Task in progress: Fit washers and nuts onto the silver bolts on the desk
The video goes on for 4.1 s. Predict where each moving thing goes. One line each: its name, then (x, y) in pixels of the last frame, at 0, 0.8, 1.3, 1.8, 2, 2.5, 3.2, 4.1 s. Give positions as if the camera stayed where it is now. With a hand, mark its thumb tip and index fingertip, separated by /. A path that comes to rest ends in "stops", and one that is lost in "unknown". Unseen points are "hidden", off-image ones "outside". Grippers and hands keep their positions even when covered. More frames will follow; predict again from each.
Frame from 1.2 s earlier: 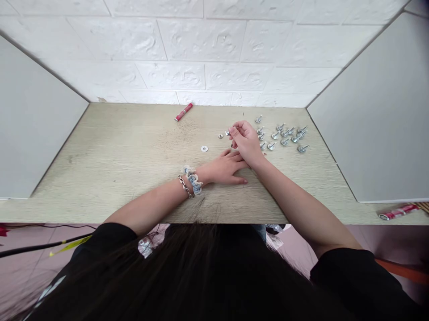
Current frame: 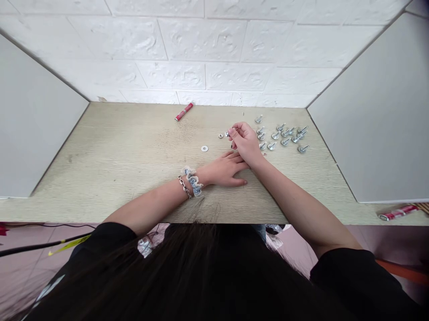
left hand: (247, 184)/(252, 168) (248, 183)/(251, 168) (246, 183)/(250, 170) (247, 181)/(251, 168) (248, 182)/(254, 168) (250, 177)/(252, 169) stops

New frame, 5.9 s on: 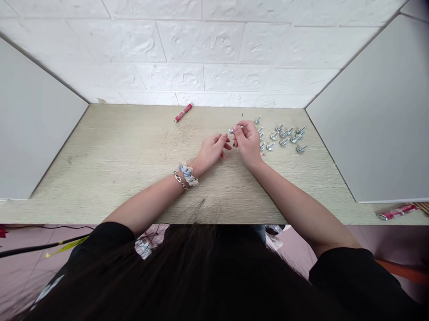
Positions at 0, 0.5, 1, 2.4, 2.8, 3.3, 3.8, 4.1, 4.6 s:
silver bolt with washer and nut: (233, 130) (226, 133) (226, 134) (223, 137) stops
left hand: (226, 132)/(230, 144) (223, 130)/(227, 139) (224, 129)/(226, 139) (219, 129)/(223, 136) stops
right hand: (233, 124)/(235, 127) (223, 133)/(226, 134) (223, 131)/(226, 134) (224, 133)/(226, 140) (227, 126)/(230, 147) (223, 135)/(223, 133) (223, 130)/(226, 142) (233, 124)/(229, 144) (223, 135)/(222, 134)

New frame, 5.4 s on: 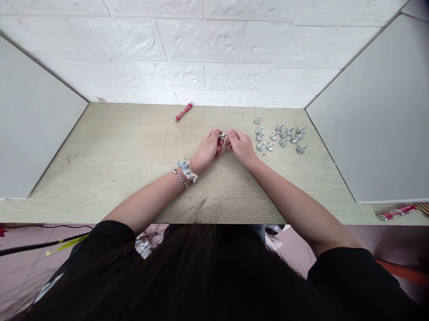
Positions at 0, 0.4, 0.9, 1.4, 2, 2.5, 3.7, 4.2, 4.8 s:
left hand: (217, 129)/(223, 136) (217, 129)/(222, 136) (218, 128)/(224, 130) (224, 132)/(227, 144) (218, 129)/(226, 130) (219, 128)/(224, 126) (217, 126)/(224, 128) (219, 127)/(221, 140) (220, 129)/(222, 140)
right hand: (225, 128)/(227, 141) (223, 138)/(222, 134) (223, 136)/(224, 138) (223, 130)/(227, 148) (224, 134)/(222, 132) (222, 133)/(221, 139) (220, 134)/(220, 137) (225, 131)/(225, 135) (224, 130)/(225, 137)

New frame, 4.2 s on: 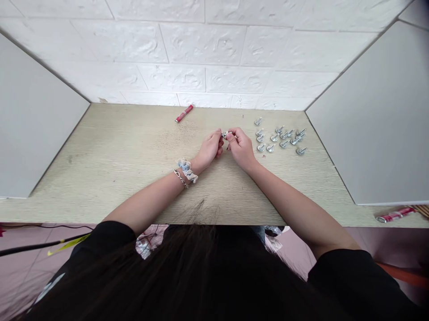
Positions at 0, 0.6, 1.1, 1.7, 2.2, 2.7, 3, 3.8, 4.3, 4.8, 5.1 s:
right hand: (226, 132)/(226, 136) (225, 132)/(225, 138) (230, 129)/(232, 145) (224, 133)/(226, 138) (227, 129)/(227, 134) (226, 129)/(233, 148) (224, 131)/(227, 132) (233, 126)/(232, 145) (224, 135)/(223, 134) stops

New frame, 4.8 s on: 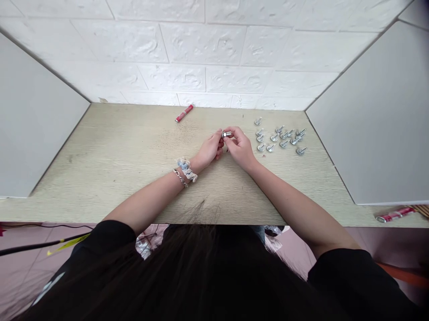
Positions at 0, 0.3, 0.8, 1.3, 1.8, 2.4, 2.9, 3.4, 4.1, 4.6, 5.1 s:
right hand: (223, 138)/(223, 133) (223, 137)/(223, 135) (225, 140)/(227, 132) (224, 135)/(225, 141) (223, 140)/(224, 133) stops

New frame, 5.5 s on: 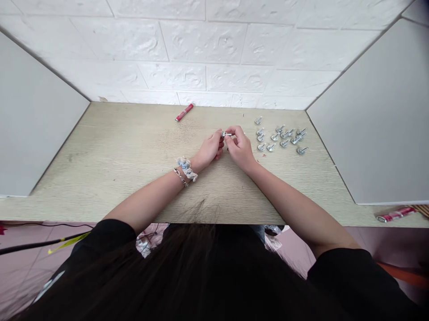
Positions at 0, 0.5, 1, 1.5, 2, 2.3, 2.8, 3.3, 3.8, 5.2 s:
left hand: (222, 130)/(220, 141) (222, 130)/(221, 142) (221, 129)/(220, 141) (222, 130)/(221, 141) (223, 130)/(222, 142) (223, 131)/(223, 143) (224, 131)/(223, 144) (224, 131)/(223, 144) (224, 136)/(228, 147) (240, 169)/(229, 173)
right hand: (225, 137)/(226, 134) (224, 139)/(224, 134) (223, 135)/(226, 140) (224, 137)/(225, 137) (225, 136)/(227, 140) (225, 136)/(227, 141) (225, 134)/(228, 142) (226, 135)/(228, 142) (224, 134)/(228, 140) (238, 138)/(240, 144)

